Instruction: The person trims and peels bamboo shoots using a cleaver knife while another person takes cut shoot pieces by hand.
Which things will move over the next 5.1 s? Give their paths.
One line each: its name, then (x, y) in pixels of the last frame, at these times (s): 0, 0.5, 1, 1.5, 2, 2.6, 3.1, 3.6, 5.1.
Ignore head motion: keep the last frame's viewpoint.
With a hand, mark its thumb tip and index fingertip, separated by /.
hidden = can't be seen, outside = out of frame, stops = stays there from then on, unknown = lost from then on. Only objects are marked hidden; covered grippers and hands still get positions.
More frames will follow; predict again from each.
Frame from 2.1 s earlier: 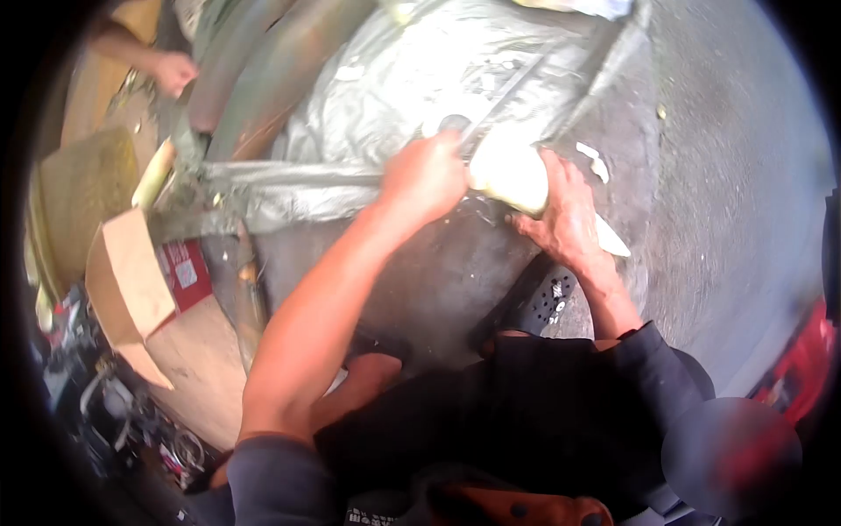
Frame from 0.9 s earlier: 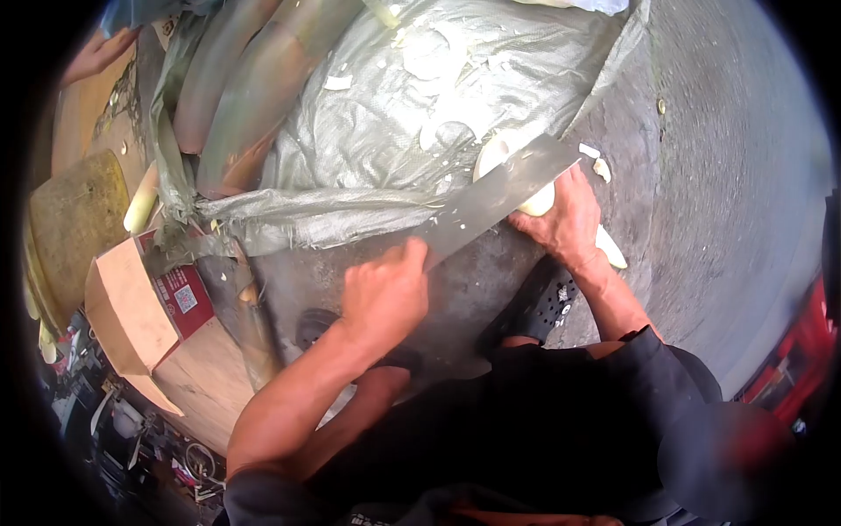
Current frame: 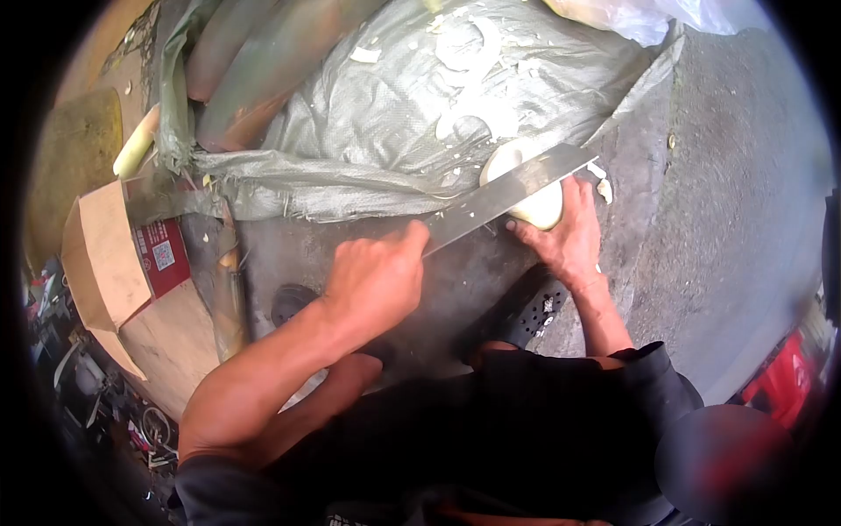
steel cleaver knife: (502, 195) (506, 192) (566, 151) (548, 149) (512, 169) (429, 132) (487, 210) (484, 205) (520, 198)
large peeled bamboo shoot: (539, 205) (527, 212) (530, 213) (527, 213) (526, 210) (548, 186) (534, 165) stops
left hand: (413, 258)/(411, 247) (410, 259)/(409, 245) (484, 206)/(482, 193) (461, 207)/(462, 196) (427, 220)/(426, 209) (407, 166)/(403, 158) (392, 258)/(394, 245) (389, 249)/(395, 225) (417, 237)/(417, 230)
right hand: (516, 227)/(558, 170) (508, 223)/(541, 176) (505, 225)/(543, 177) (502, 224)/(542, 181) (505, 227)/(543, 181) (528, 213)/(576, 158) (521, 204)/(558, 154) (530, 194)/(560, 148) (521, 201)/(551, 158)

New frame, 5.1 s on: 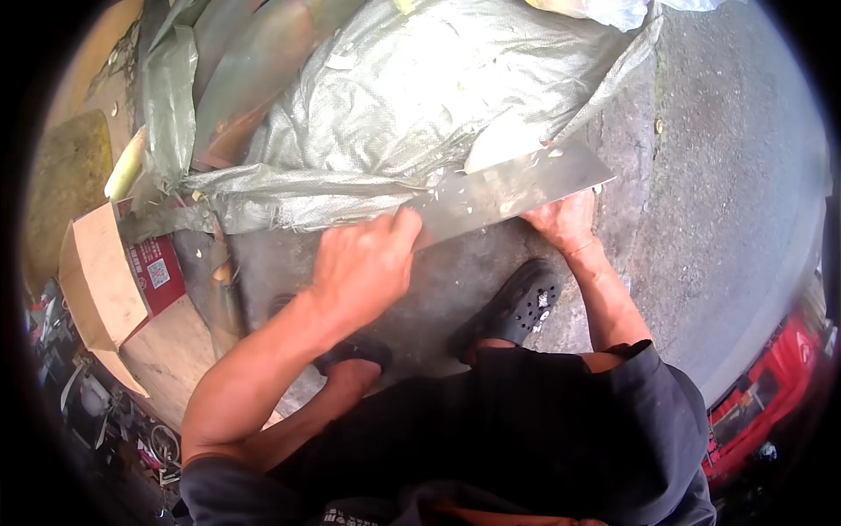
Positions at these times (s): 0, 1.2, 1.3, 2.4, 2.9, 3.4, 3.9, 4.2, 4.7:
steel cleaver knife: (502, 193) (571, 129) (544, 142) (481, 207) (557, 159) (527, 153) (525, 147) (490, 136) (475, 200)
large peeled bamboo shoot: (515, 155) (530, 178) (528, 175) (528, 191) (529, 199) (523, 196) (518, 193) (515, 195) (522, 204)
left hand: (401, 239)/(400, 233) (478, 174)/(482, 160) (443, 188)/(448, 174) (399, 270)/(393, 258) (464, 211)/(462, 202) (445, 207)/(441, 196) (448, 201)/(445, 193) (463, 171)/(457, 163) (385, 259)/(383, 247)
right hand: (506, 197)/(535, 151) (503, 199)/(541, 148) (504, 197)/(544, 147) (505, 209)/(541, 162) (505, 205)/(537, 159) (501, 211)/(543, 161) (501, 211)/(541, 166) (499, 213)/(542, 164) (510, 222)/(534, 167)

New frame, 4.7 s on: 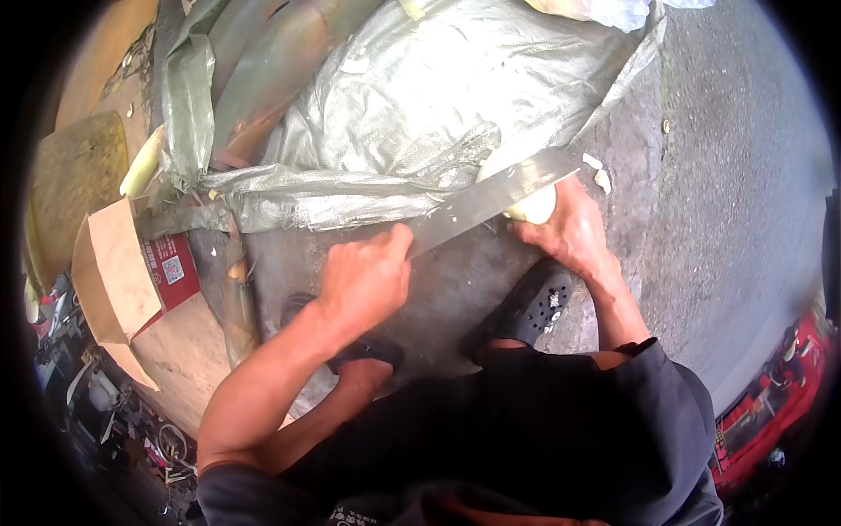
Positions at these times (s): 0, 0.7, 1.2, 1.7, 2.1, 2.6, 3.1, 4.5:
steel cleaver knife: (486, 199) (568, 141) (553, 136) (549, 136) (476, 164) (444, 163) (492, 203) (491, 201)
left hand: (399, 256)/(396, 244) (484, 195)/(483, 187) (475, 190)/(473, 184) (476, 183)/(473, 176) (433, 203)/(432, 195) (418, 209)/(411, 201) (407, 264)/(403, 251) (410, 263)/(406, 255)
right hand: (521, 220)/(543, 167) (519, 217)/(552, 166) (513, 221)/(550, 175) (512, 218)/(550, 177) (515, 224)/(551, 173) (528, 223)/(563, 162) (519, 217)/(554, 170) (522, 240)/(544, 178)

